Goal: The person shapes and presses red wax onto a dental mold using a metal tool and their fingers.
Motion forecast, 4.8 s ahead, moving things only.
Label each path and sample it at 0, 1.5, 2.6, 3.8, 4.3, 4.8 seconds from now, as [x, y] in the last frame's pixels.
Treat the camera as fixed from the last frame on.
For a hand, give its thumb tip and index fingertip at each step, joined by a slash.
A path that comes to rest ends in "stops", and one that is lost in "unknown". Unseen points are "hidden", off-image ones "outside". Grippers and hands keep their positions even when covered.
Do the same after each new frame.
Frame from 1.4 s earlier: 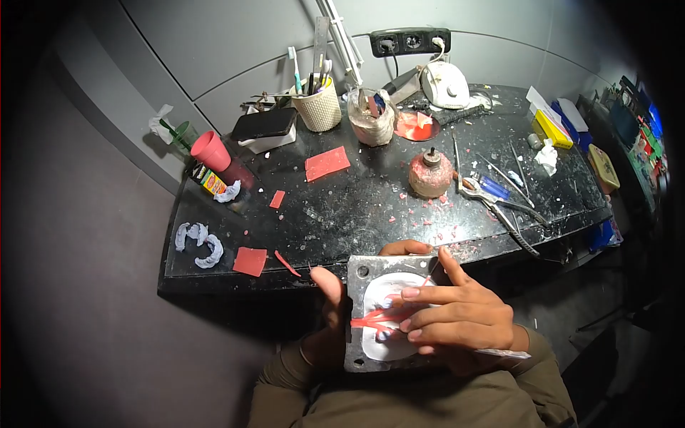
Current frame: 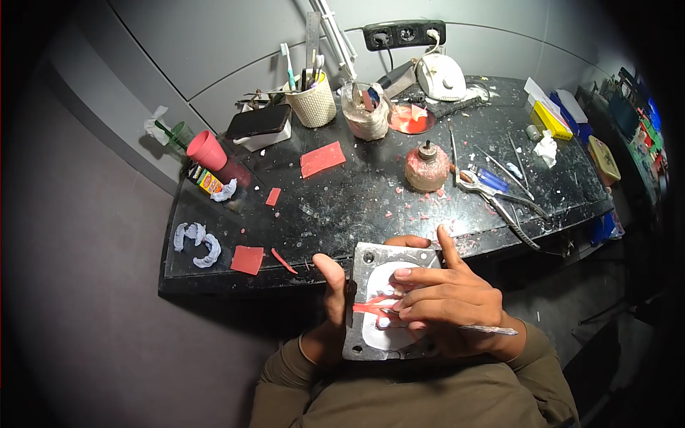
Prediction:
metal dental flask with plaster mold and red wax: [392, 302] [384, 295] [383, 296] [377, 301] [383, 299] [385, 299]
flat metal wax knife: [455, 325] [452, 315] [454, 312] [475, 319] [455, 326] [459, 325]
left hand: [298, 255]/[413, 241] [285, 249]/[399, 234] [283, 248]/[395, 232] [281, 249]/[402, 239] [298, 247]/[405, 240] [304, 246]/[408, 243]
right hand: [406, 320]/[400, 319] [414, 312]/[407, 309] [408, 309]/[402, 307] [431, 322]/[434, 306] [407, 319]/[408, 311] [410, 318]/[415, 310]

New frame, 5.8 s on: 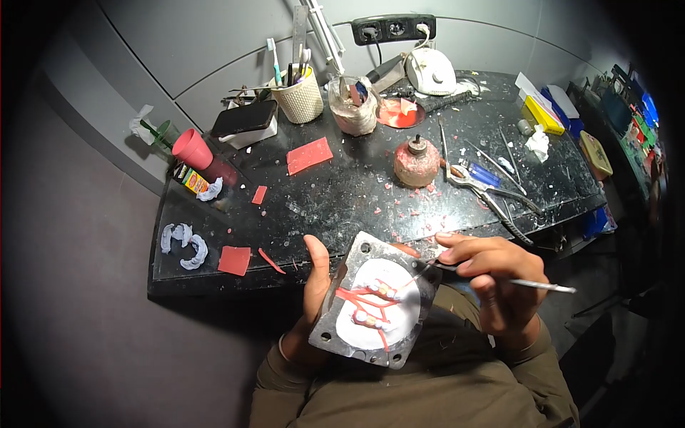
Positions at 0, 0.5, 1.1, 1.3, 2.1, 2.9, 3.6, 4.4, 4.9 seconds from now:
metal dental flask with plaster mold and red wax: [376, 300] [373, 304] [372, 305] [373, 305] [372, 316] [364, 296] [351, 286] [350, 284] [356, 279]
flat metal wax knife: [503, 279] [493, 293] [465, 315] [468, 311] [540, 265] [473, 315] [446, 314] [449, 311] [475, 291]
left hand: [299, 237]/[409, 246] [308, 236]/[411, 252] [309, 237]/[414, 253] [312, 236]/[416, 257] [298, 241]/[417, 270] [289, 238]/[395, 240] [251, 264]/[340, 220] [253, 266]/[339, 218] [271, 240]/[364, 219]
right hand: [469, 281]/[463, 266] [466, 298]/[454, 280] [412, 325]/[415, 310] [418, 318]/[418, 308] [539, 288]/[515, 269] [442, 329]/[420, 286] [403, 317]/[397, 305] [409, 316]/[404, 304] [435, 294]/[434, 281]

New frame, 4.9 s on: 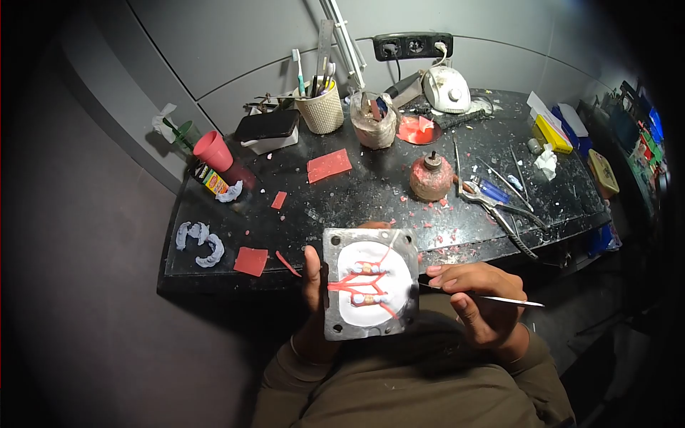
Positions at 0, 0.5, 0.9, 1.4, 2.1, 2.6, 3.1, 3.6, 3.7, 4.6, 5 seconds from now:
metal dental flask with plaster mold and red wax: [370, 284] [377, 298] [377, 298] [379, 293] [375, 284] [379, 292] [375, 289] [377, 287] stops
flat metal wax knife: [482, 296] [450, 335] [452, 326] [474, 303] [454, 321] [457, 318] [443, 329] [441, 327] [453, 316] [464, 312] [461, 302]
left hand: [293, 242]/[381, 227] [296, 250]/[402, 245] [312, 240]/[408, 247] [297, 267]/[384, 235] [386, 349]/[374, 255] [398, 366]/[390, 281] [364, 375]/[398, 273] [324, 359]/[377, 264] [330, 362]/[364, 253] [317, 360]/[347, 237] [340, 367]/[351, 241]
right hand: [445, 298]/[445, 285] [410, 327]/[412, 316] [414, 323]/[413, 312] [431, 299]/[429, 288] [422, 307]/[421, 289] [422, 301]/[423, 286] [412, 308]/[414, 289] [418, 298]/[417, 283] [426, 291]/[426, 276] [422, 310]/[421, 298] [427, 298]/[424, 294]

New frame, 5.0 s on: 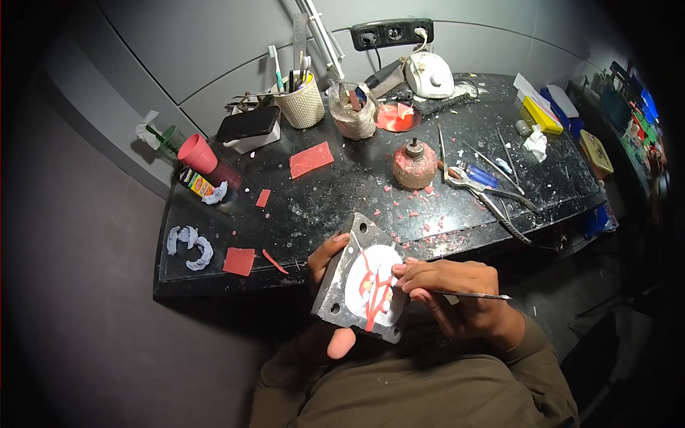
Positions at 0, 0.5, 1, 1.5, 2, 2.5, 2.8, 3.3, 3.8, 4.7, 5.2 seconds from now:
metal dental flask with plaster mold and red wax: [364, 280] [363, 278] [361, 279] [361, 283] [355, 272] [330, 247] [338, 249] [344, 250] stops
flat metal wax knife: [449, 293] [449, 289] [473, 252] [490, 262] [491, 243] [427, 225] stops
thin metal wax carver: [493, 167] [493, 167] [493, 167] [493, 167] [493, 167] [493, 167] [501, 171] [512, 148] [462, 251] [419, 280] [420, 279]
left hand: [328, 364]/[332, 235] [329, 354]/[332, 228] [287, 327]/[343, 221] [266, 289]/[349, 217] [268, 272]/[348, 211] [255, 239]/[323, 196] [266, 241]/[326, 199] [273, 243]/[330, 211] [275, 243]/[335, 212] [271, 244]/[325, 218] [271, 244]/[329, 218]
right hand: [412, 291]/[409, 287] [409, 287]/[407, 281] [457, 265]/[439, 257] [459, 281]/[451, 260] [459, 243]/[451, 247] [472, 195]/[484, 195] [515, 184]/[516, 182] [537, 164]/[532, 157] [407, 258]/[399, 248] [366, 274]/[361, 267] [371, 273]/[362, 267]

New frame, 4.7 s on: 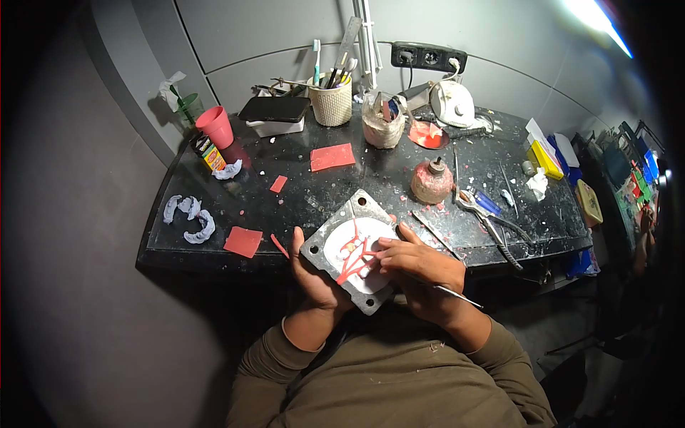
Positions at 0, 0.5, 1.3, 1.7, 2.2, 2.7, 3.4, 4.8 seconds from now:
metal dental flask with plaster mold and red wax: [359, 253] [358, 252] [359, 251] [360, 250] [360, 250] [360, 249] [356, 238] [376, 261]
thin metal wax carver: [430, 284] [431, 283] [432, 282] [422, 298] [431, 283] [421, 304] [479, 251] [462, 288]
left hand: [286, 229]/[347, 213] [286, 229]/[351, 214] [285, 229]/[351, 215] [289, 229]/[355, 212] [286, 232]/[355, 212] [288, 232]/[352, 215] [294, 255]/[337, 202] [372, 336]/[394, 225]
right hand: [385, 271]/[383, 263] [389, 270]/[384, 263] [390, 268]/[386, 260] [379, 285]/[375, 276] [388, 267]/[385, 258] [374, 290]/[370, 282] [467, 237]/[445, 236] [425, 273]/[427, 261]

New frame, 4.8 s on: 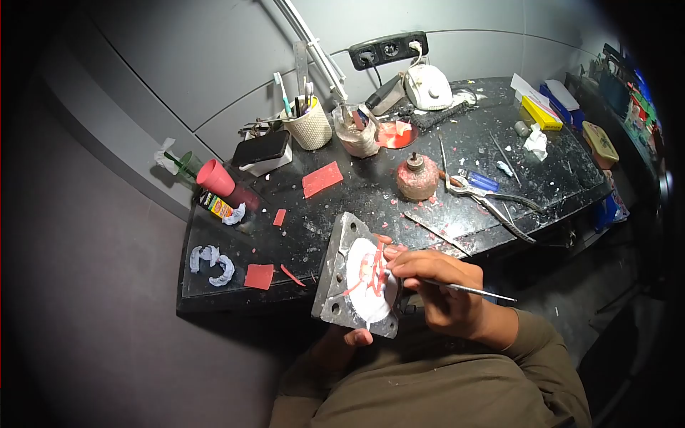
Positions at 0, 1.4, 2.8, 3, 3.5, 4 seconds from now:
thin metal wax carver: [449, 286] [450, 284] [442, 297] [438, 298] [496, 235] [448, 278]
left hand: [361, 346]/[376, 235] [362, 347]/[378, 239] [306, 316]/[353, 240] [305, 315]/[360, 239] [280, 287]/[370, 232] [286, 299]/[358, 242]
right hand: [406, 278]/[401, 268] [404, 282]/[402, 273] [398, 283]/[393, 274] [395, 284]/[392, 274] [473, 242]/[457, 242] [407, 266]/[406, 253]

